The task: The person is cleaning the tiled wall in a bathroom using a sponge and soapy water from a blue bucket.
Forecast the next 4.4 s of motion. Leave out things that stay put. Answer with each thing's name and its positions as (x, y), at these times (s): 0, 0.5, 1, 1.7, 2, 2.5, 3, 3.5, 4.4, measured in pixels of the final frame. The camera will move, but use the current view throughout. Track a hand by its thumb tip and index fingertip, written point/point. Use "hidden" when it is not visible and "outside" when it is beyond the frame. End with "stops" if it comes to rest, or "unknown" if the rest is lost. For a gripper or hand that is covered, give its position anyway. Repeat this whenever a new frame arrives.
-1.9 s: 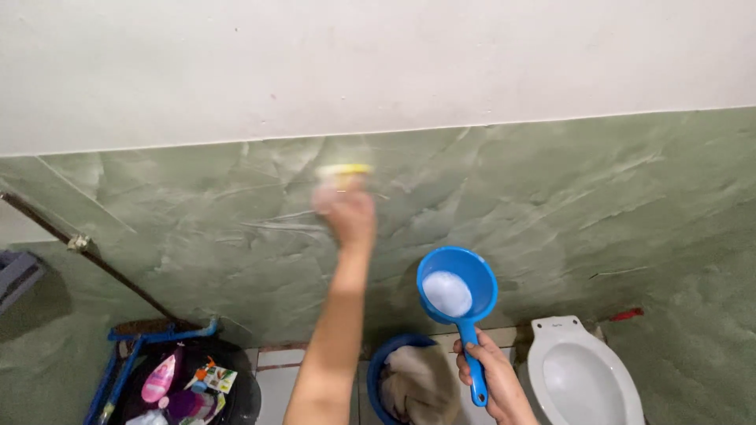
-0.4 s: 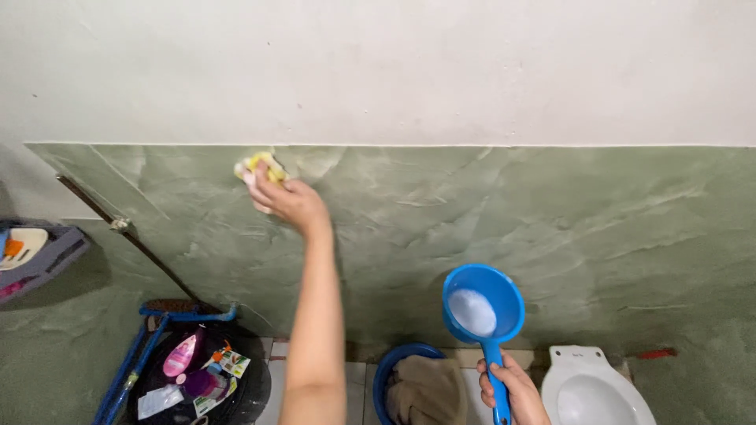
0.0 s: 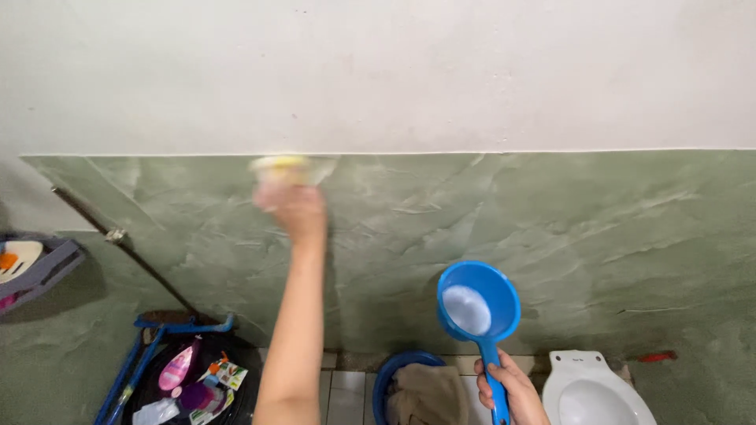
yellow sponge: (281, 168) (457, 177) (411, 159) (459, 214) (369, 226) (408, 229) (434, 221) stops
blue plastic water dipper: (480, 311) (497, 298) (534, 290) (535, 290) (529, 292) (524, 293) (530, 288) (512, 287) (515, 290)
left hand: (298, 181)/(291, 161) (449, 197)/(448, 173) (420, 169)/(404, 159) (457, 232)/(471, 217) (390, 231)/(369, 218) (425, 234)/(411, 221) (446, 229)/(439, 213) stops
right hand: (492, 366)/(481, 353) (512, 349)/(501, 345) (556, 338)/(543, 339) (557, 340)/(544, 341) (551, 338)/(538, 334) (550, 337)/(540, 335) (558, 336)/(546, 338) (545, 330)/(533, 326) (544, 333)/(535, 335)

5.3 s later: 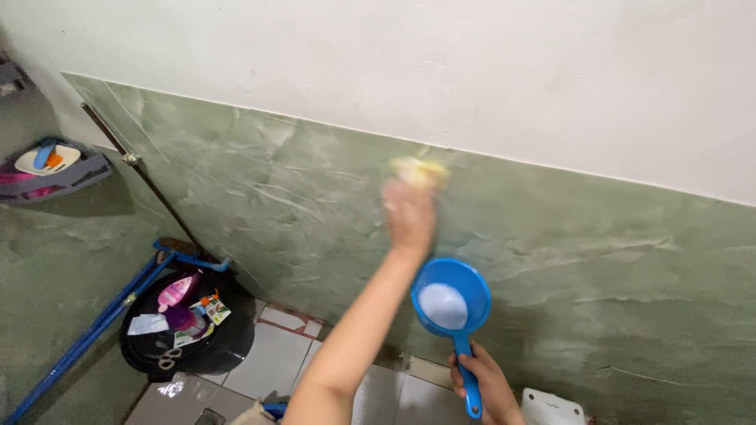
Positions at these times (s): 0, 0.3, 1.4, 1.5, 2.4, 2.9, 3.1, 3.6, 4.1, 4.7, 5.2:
yellow sponge: (419, 172) (389, 189) (349, 243) (312, 232) (367, 167) (319, 188) (410, 294) (367, 211) (373, 159) (382, 157) (391, 158)
blue plastic water dipper: (452, 307) (447, 301) (448, 306) (451, 312) (429, 300) (418, 302) (410, 308) (411, 308) (417, 306) (424, 290) (436, 292)
left hand: (425, 195)/(429, 175) (384, 209)/(393, 195) (356, 252)/(351, 238) (330, 239)/(316, 227) (371, 184)/(369, 168) (326, 197)/(316, 178) (399, 298)/(413, 295) (365, 228)/(360, 202) (371, 179)/(376, 162) (384, 175)/(384, 156) (394, 178)/(392, 153)
right hand: (461, 355)/(453, 355) (453, 350)/(445, 349) (443, 352)/(440, 345) (444, 360)/(442, 352) (425, 346)/(420, 345) (411, 353)/(421, 335) (401, 358)/(409, 343) (407, 356)/(405, 352) (415, 355)/(411, 351) (422, 340)/(424, 327) (435, 342)/(439, 326)

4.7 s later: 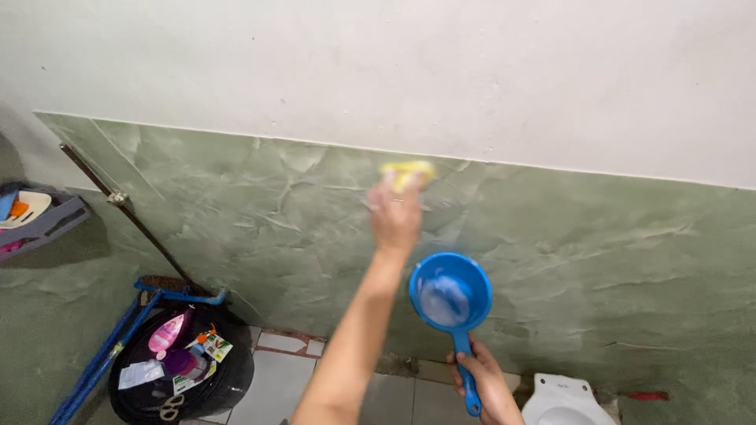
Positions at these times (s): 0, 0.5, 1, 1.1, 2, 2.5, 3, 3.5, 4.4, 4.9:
yellow sponge: (408, 175) (418, 176) (404, 172) (412, 173) (409, 218) (349, 225) (322, 205) (276, 189) (256, 162) (262, 156)
blue plastic water dipper: (452, 302) (463, 302) (472, 303) (481, 304) (483, 310) (468, 306) (450, 302) (440, 300) (441, 299) (450, 294)
left hand: (409, 193)/(411, 174) (422, 195)/(421, 172) (411, 188)/(400, 165) (420, 191)/(416, 166) (419, 229)/(413, 216) (366, 238)/(351, 223) (337, 222)/(321, 203) (289, 203)/(274, 187) (275, 167)/(254, 153) (280, 160)/(275, 146)
right hand: (461, 354)/(457, 340) (472, 354)/(470, 336) (482, 360)/(477, 344) (489, 360)/(481, 352) (500, 362)/(493, 349) (480, 353)/(479, 341) (460, 354)/(459, 338) (450, 348)/(448, 336) (451, 351)/(448, 339) (462, 347)/(460, 330)

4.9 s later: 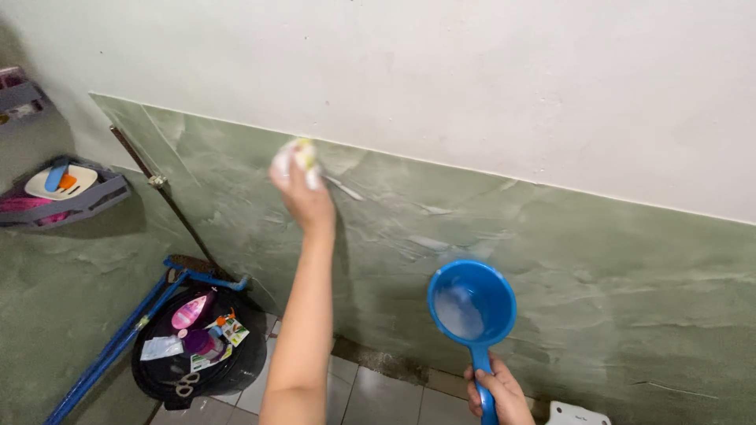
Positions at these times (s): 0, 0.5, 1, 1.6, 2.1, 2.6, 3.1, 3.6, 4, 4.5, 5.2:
yellow sponge: (300, 159) (406, 189) (501, 208) (473, 200) (464, 271) (441, 277) (423, 247) (380, 195) (371, 249) (336, 231) (359, 241)
blue plastic water dipper: (472, 313) (489, 321) (510, 327) (525, 341) (526, 341) (507, 329) (491, 323) (476, 318) (470, 314) (474, 307) (498, 314)
left hand: (317, 165)/(313, 151) (410, 203)/(403, 188) (514, 236)/(514, 212) (477, 220)/(482, 212) (465, 279)/(465, 277) (444, 291)/(444, 284) (427, 263)/(429, 253) (388, 212)/(383, 195) (374, 252)/(358, 243) (339, 235)/(322, 224) (367, 250)/(343, 236)
right hand: (481, 368)/(479, 350) (496, 379)/(498, 360) (506, 385)/(500, 368) (522, 399)/(515, 387) (522, 397)/(516, 387) (507, 381)/(501, 370) (490, 377)/(487, 367) (480, 371)/(477, 359) (474, 368)/(470, 353) (480, 363)/(475, 347) (501, 370)/(494, 354)

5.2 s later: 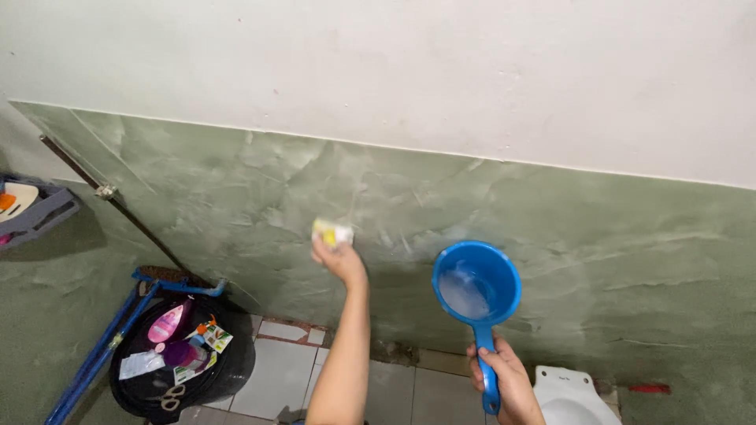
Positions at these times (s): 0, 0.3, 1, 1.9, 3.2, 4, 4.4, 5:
yellow sponge: (332, 234) (376, 227) (408, 259) (487, 184) (382, 193) (327, 242) (418, 275) (432, 284)
blue plastic water dipper: (477, 294) (496, 301) (507, 313) (516, 306) (526, 316) (497, 300) (522, 309) (530, 318)
left hand: (341, 241)/(315, 231) (388, 237)/(365, 224) (416, 261)/(396, 254) (488, 204)/(501, 193) (400, 210)/(404, 191) (336, 244)/(313, 237) (418, 272)/(414, 267) (444, 287)/(437, 279)
right hand: (483, 349)/(476, 333) (499, 358)/(489, 354) (507, 369)/(500, 361) (514, 362)/(504, 360) (527, 373)/(520, 356) (500, 356)/(492, 351) (520, 364)/(515, 353) (529, 375)/(521, 359)

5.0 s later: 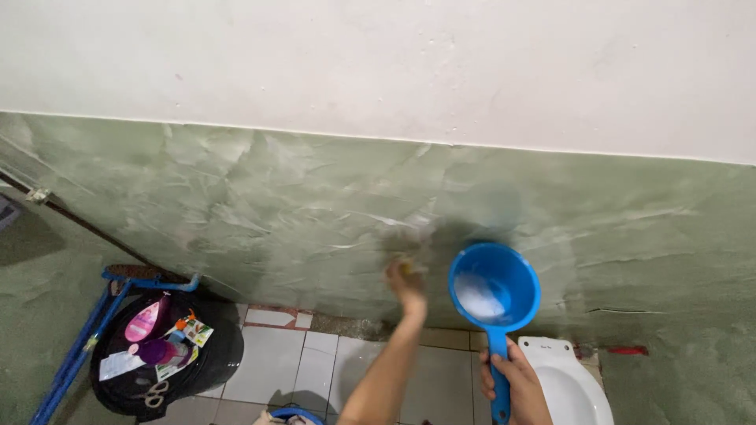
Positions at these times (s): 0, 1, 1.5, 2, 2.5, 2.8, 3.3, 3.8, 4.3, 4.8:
yellow sponge: (403, 267) (388, 278) (357, 273) (325, 268) (322, 269) (344, 250) (331, 231) (269, 223) (226, 232) (159, 201)
blue plastic water dipper: (495, 297) (481, 298) (476, 297) (464, 298) (447, 298) (438, 291) (429, 281) (405, 279) (378, 283) (343, 273)
left hand: (415, 269)/(407, 261) (392, 273)/(379, 275) (363, 273)/(345, 274) (324, 266)/(322, 261) (318, 270)/(316, 265) (346, 251)/(332, 244) (349, 235)/(330, 225) (288, 228)/(265, 227) (233, 232)/(218, 226) (187, 205)/(164, 192)
right hand: (494, 357)/(488, 340) (492, 351)/(486, 335) (491, 349)/(485, 331) (476, 350)/(473, 335) (453, 348)/(450, 346) (443, 343)/(440, 344) (437, 336)/(432, 324) (415, 335)/(409, 319) (390, 338)/(387, 319) (358, 327)/(355, 322)

